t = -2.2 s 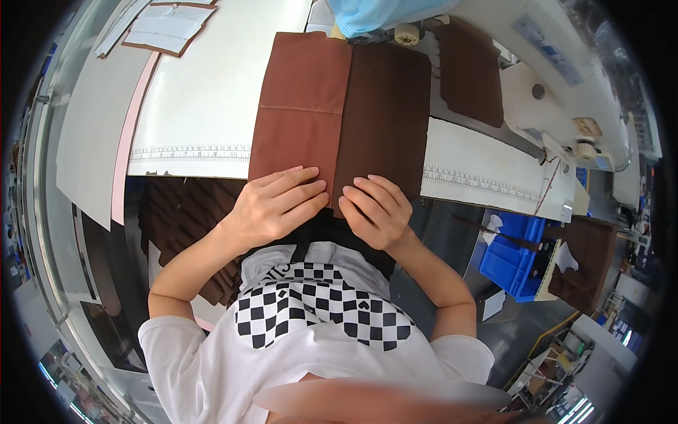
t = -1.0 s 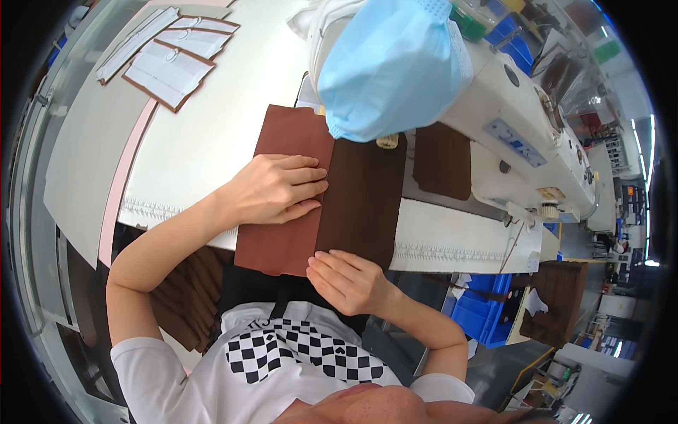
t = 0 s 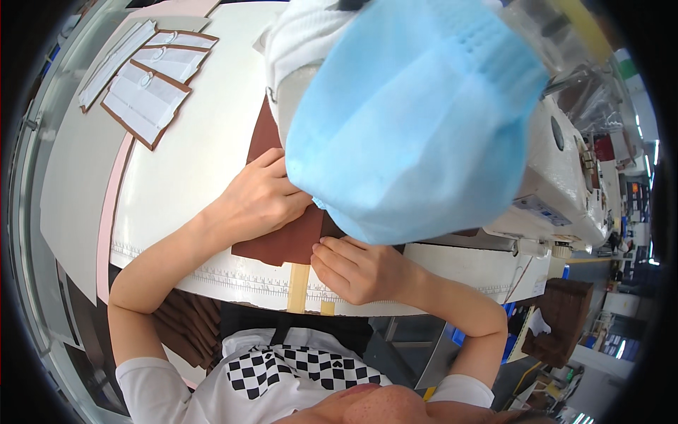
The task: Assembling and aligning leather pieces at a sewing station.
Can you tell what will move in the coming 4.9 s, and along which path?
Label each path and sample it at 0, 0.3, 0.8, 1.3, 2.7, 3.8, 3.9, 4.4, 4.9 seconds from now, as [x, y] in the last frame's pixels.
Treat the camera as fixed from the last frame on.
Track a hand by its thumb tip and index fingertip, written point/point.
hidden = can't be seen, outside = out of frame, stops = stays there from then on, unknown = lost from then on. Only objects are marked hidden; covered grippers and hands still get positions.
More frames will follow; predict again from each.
reddish-brown leather panel with white backing: [278, 180] [276, 161] [275, 141] [271, 113] [158, 115] hidden hidden hidden hidden
dark brown lining piece: [337, 228] [378, 218] [379, 204] hidden [230, 90] [179, 333] [174, 335] hidden hidden
dark brown lining piece: [449, 212] [449, 212] [449, 212] [449, 212] [449, 212] [449, 212] [449, 212] [449, 194] [403, 360]
left hand: [300, 203]/[301, 198] [295, 236]/[311, 221] [283, 221]/[304, 215] [288, 181]/[311, 178] [145, 97]/[154, 87] [172, 333]/[166, 330] [168, 334]/[159, 336] [216, 319]/[223, 322] [252, 235]/[260, 220]
right hand: [330, 266]/[323, 258] [330, 250]/[327, 245] [326, 222]/[325, 219] [336, 193]/[329, 172] [353, 246]/[361, 216] [370, 252]/[358, 242] [443, 213]/[448, 198] [461, 178]/[464, 178] [435, 348]/[422, 352]

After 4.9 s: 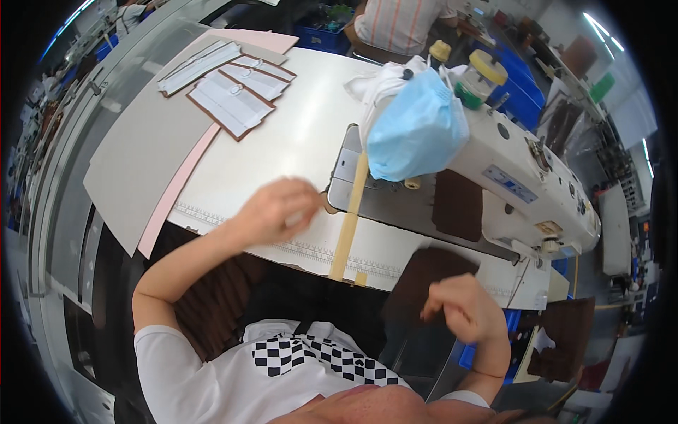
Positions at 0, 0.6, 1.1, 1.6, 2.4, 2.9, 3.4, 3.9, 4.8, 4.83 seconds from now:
reddish-brown leather panel with white backing: [230, 104] [228, 97] [280, 230] [331, 229] [329, 231] [329, 228] [325, 231] [331, 224] stops
dark brown lining piece: [426, 291] [381, 249] [383, 240] [385, 246] [385, 248] [384, 247] [382, 249] [389, 235] stops
left hand: [312, 213]/[320, 202] [250, 128]/[256, 117] [283, 186]/[285, 178] [342, 179]/[353, 178] [334, 182]/[354, 182] [333, 178]/[353, 178] [337, 175]/[356, 176] [327, 292]/[342, 274] [345, 244]/[353, 231] [344, 243]/[353, 230]
right hand: [449, 309]/[438, 311] [379, 227]/[370, 209] [366, 220]/[368, 189] [369, 216]/[372, 188] [369, 225]/[373, 200] [367, 224]/[373, 196] [367, 220]/[373, 193] [342, 297]/[344, 284] [345, 301]/[342, 295] [345, 301]/[342, 295]

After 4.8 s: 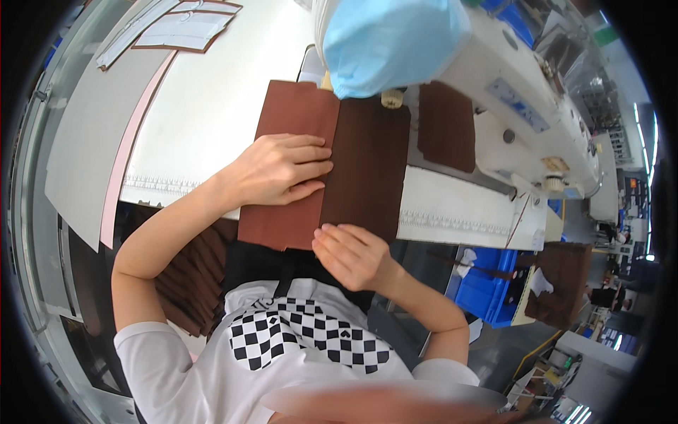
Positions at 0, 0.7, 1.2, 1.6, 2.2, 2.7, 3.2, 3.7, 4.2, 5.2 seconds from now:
reddish-brown leather panel with white backing: [288, 164] [292, 133] [290, 111] [295, 96] [293, 75] [285, 60] [277, 69] [271, 76] [189, 159] hidden
dark brown lining piece: [366, 172] [369, 162] [361, 162] [374, 144] [376, 153] [380, 126] [384, 100] [372, 104] [233, 105] [177, 316]
dark brown lining piece: [446, 127] [446, 127] [446, 127] [446, 127] [446, 127] [446, 127] [446, 132] [441, 136] [428, 133] [412, 129]
left hand: [315, 182]/[324, 166] [320, 151]/[332, 136] [314, 127]/[318, 120] [304, 171]/[317, 158] [307, 137]/[325, 128] [309, 115]/[315, 108] [291, 99]/[303, 92] [285, 7]/[284, 7] [166, 161]/[173, 143] [172, 318]/[166, 319]
right hand: [324, 251]/[320, 244] [334, 218]/[332, 210] [342, 186]/[337, 178] [339, 169]/[336, 163] [351, 138]/[351, 138] [351, 127]/[344, 112] [445, 130]/[449, 125] [458, 134]/[462, 133] [267, 209]/[272, 148] [416, 144]/[410, 125]

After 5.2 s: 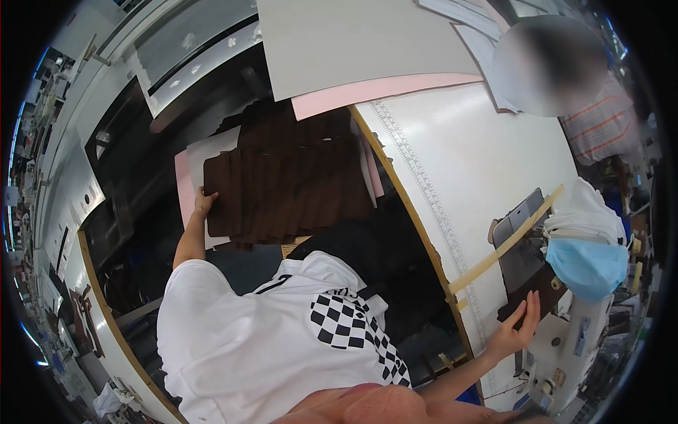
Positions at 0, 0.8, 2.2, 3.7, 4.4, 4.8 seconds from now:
reddish-brown leather panel with white backing: [483, 66] [487, 68] [484, 256] [483, 253] [495, 257] [492, 244]
dark brown lining piece: [533, 297] [487, 302] [490, 297] [492, 291] stops
left hand: [216, 192]/[209, 186] [480, 91]/[493, 95] [509, 222]/[519, 233] [420, 289]/[440, 290] [455, 287]/[466, 284] [476, 262]/[489, 263]
right hand: [524, 304]/[532, 293] [454, 305]/[460, 304] [487, 266]/[510, 250] [434, 299]/[444, 295] [432, 305]/[437, 300] [441, 302]/[445, 297]

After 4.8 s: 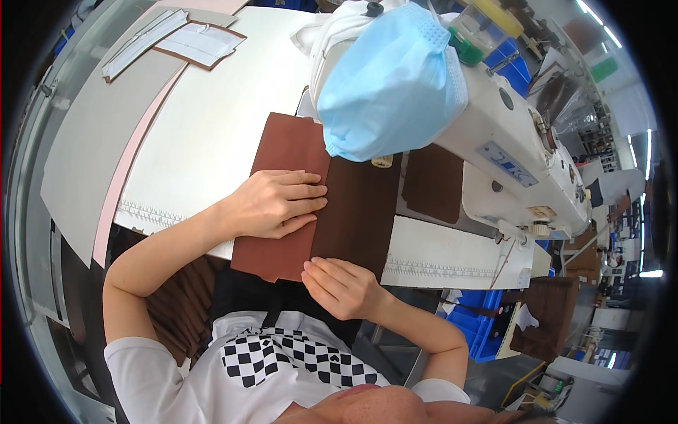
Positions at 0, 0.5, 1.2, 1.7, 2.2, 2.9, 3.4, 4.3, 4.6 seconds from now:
reddish-brown leather panel with white backing: [281, 196] [285, 170] [290, 138] [289, 123] [286, 101] [272, 92] [265, 88] hidden hidden
dark brown lining piece: [357, 217] [358, 205] [363, 196] [367, 188] [373, 170] [380, 146] [284, 10] [204, 287] [125, 298]
dark brown lining piece: [432, 184] [432, 184] [432, 184] [432, 184] [432, 184] [435, 180] [430, 181] [405, 205] [405, 205]
left hand: [308, 214]/[320, 202] [311, 194]/[324, 179] [297, 215]/[314, 198] [295, 193]/[312, 185] [304, 162]/[310, 156] [290, 140]/[299, 137] [273, 40]/[268, 33] [201, 302]/[203, 283] [116, 290]/[119, 286]
right hand: [314, 280]/[310, 274] [323, 254]/[319, 244] [329, 220]/[329, 214] [331, 189]/[331, 186] [340, 178]/[334, 159] [430, 186]/[436, 184] [434, 194]/[438, 197] [213, 334]/[204, 330] [251, 284]/[238, 286]

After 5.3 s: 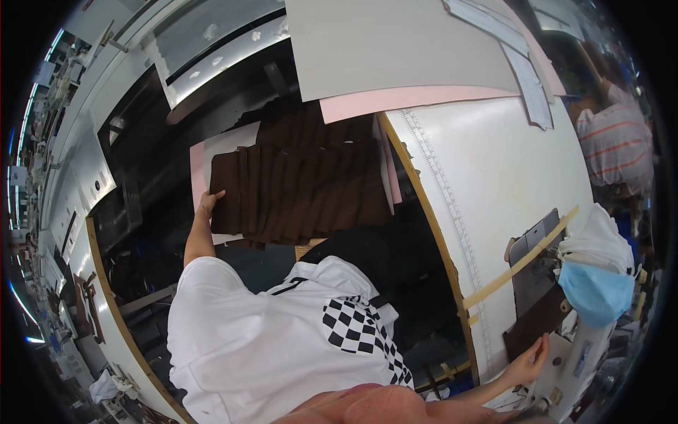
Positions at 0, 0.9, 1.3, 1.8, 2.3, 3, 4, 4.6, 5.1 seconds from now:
reddish-brown leather panel with white backing: [532, 90] [527, 86] [533, 152] [484, 219] [500, 271] [494, 268] [502, 268] [508, 271] [513, 256]
dark brown lining piece: [535, 326] [502, 307] [486, 323] [506, 309] [506, 312] [505, 313] [511, 311] [513, 312] [520, 306]
left hand: [225, 189]/[222, 186] [519, 101]/[527, 104] [561, 96]/[562, 89] [517, 199]/[530, 186] [530, 246]/[536, 248] [520, 235]/[527, 248] [441, 301]/[455, 303] [474, 298]/[482, 291] [502, 272]/[514, 272]
right hand: [541, 341]/[546, 336] [467, 319]/[474, 317] [456, 319]/[482, 301] [499, 281]/[521, 269] [507, 276]/[529, 264] [508, 276]/[528, 266] [445, 315]/[448, 314] [446, 320]/[450, 315] [460, 314]/[464, 310]

